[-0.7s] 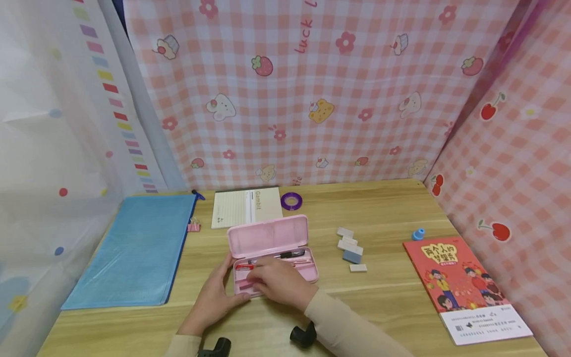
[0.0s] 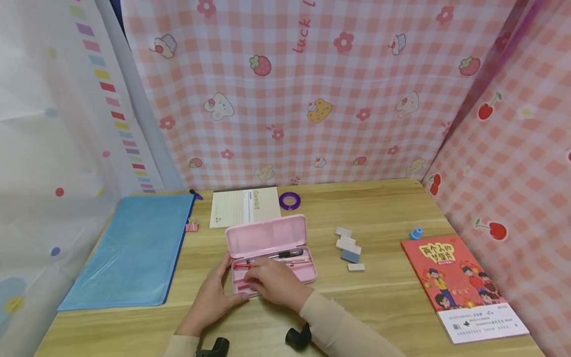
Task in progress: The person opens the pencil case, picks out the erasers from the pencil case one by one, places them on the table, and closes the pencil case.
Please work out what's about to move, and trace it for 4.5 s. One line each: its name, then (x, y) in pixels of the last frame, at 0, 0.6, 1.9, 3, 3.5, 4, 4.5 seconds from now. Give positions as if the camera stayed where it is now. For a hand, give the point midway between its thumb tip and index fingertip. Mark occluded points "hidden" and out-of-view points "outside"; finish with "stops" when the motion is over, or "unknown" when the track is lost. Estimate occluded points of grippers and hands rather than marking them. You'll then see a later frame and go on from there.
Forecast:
pink eraser: (273, 279) (297, 275) (359, 280) (357, 274) stops
right hand: (247, 279) (298, 274) (355, 275) (354, 269) (304, 229) (282, 229) (288, 259)

